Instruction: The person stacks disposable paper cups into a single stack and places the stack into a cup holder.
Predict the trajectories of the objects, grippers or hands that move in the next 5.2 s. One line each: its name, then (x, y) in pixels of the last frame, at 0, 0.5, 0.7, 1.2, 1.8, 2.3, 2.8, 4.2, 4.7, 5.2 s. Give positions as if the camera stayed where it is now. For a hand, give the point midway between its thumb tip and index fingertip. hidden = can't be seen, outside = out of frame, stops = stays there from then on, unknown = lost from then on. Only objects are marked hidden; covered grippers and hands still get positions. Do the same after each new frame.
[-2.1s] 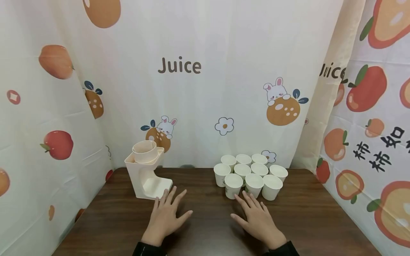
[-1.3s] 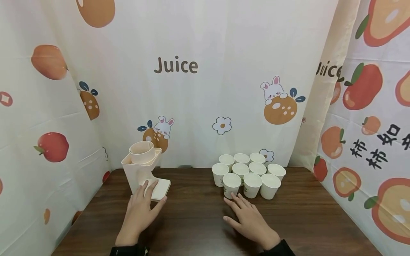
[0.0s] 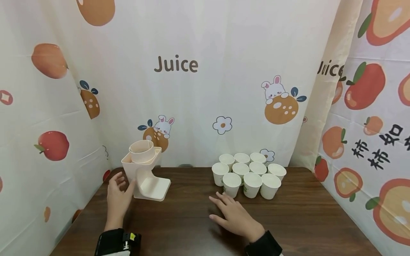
cream plastic cup holder: (142, 171) (142, 171) (142, 171) (142, 171) (142, 171) (144, 173) (146, 174) (160, 182) stops
left hand: (125, 176) (128, 174) (129, 174) (130, 173) (131, 175) (133, 178) (136, 180) (150, 189) (150, 189) (144, 187)
right hand: (210, 208) (204, 209) (202, 210) (199, 212) (201, 211) (209, 209) (217, 208) (233, 207) (233, 203) (236, 201)

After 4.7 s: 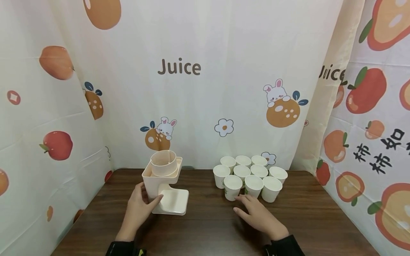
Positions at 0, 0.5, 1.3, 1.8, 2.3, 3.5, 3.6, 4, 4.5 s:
left hand: (152, 190) (146, 187) (170, 198) (192, 208) (204, 208) (215, 208) stops
right hand: (235, 205) (237, 203) (239, 198) (236, 195) (232, 187) (227, 182) (227, 183) (226, 184) (224, 188)

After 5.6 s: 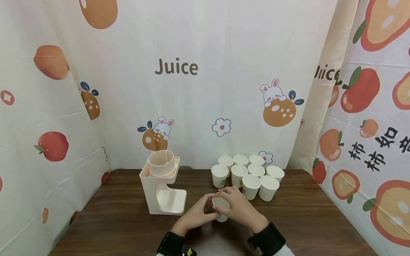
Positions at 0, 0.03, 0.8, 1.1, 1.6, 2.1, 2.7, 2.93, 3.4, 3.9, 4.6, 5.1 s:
white paper cup: (221, 208) (221, 208) (217, 213) stops
left hand: (219, 205) (219, 205) (220, 208) (221, 208) (222, 210) (223, 212) stops
right hand: (214, 204) (214, 204) (209, 209) (208, 210) (207, 213) (212, 210) (228, 198) (232, 193) (245, 183) (245, 182) (244, 184) (242, 188)

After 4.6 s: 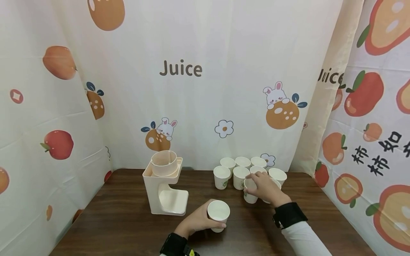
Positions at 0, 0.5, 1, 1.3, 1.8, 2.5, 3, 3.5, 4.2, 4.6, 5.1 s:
white paper cup: (251, 191) (249, 193) (248, 196) (247, 198) (246, 197) (237, 198) (226, 202) (220, 206) (218, 211) stops
right hand: (246, 185) (244, 190) (242, 193) (241, 194) (239, 192) (230, 194) (220, 198) (213, 204) (212, 211) (211, 214) (210, 217)

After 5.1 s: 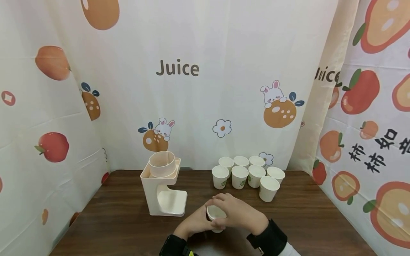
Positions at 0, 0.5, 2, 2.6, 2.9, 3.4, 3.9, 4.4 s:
white paper cup: (268, 189) (268, 189) hidden (265, 192) (265, 192) (265, 191) (265, 194) (261, 199)
right hand: (209, 217) (219, 206) (256, 186) (262, 181) (262, 181) (263, 182) (261, 185) (255, 191)

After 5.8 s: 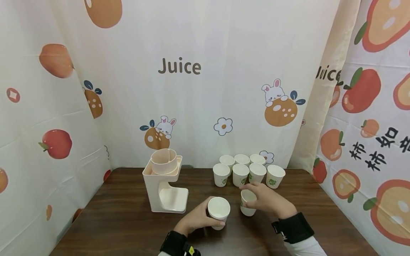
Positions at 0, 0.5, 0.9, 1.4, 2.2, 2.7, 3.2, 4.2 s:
white paper cup: (249, 203) (246, 201) (245, 197) (239, 192) (224, 197) (220, 205) (218, 208) (217, 211)
right hand: (243, 199) (240, 195) (238, 191) (234, 189) (219, 197) (214, 203) (211, 208) (210, 211)

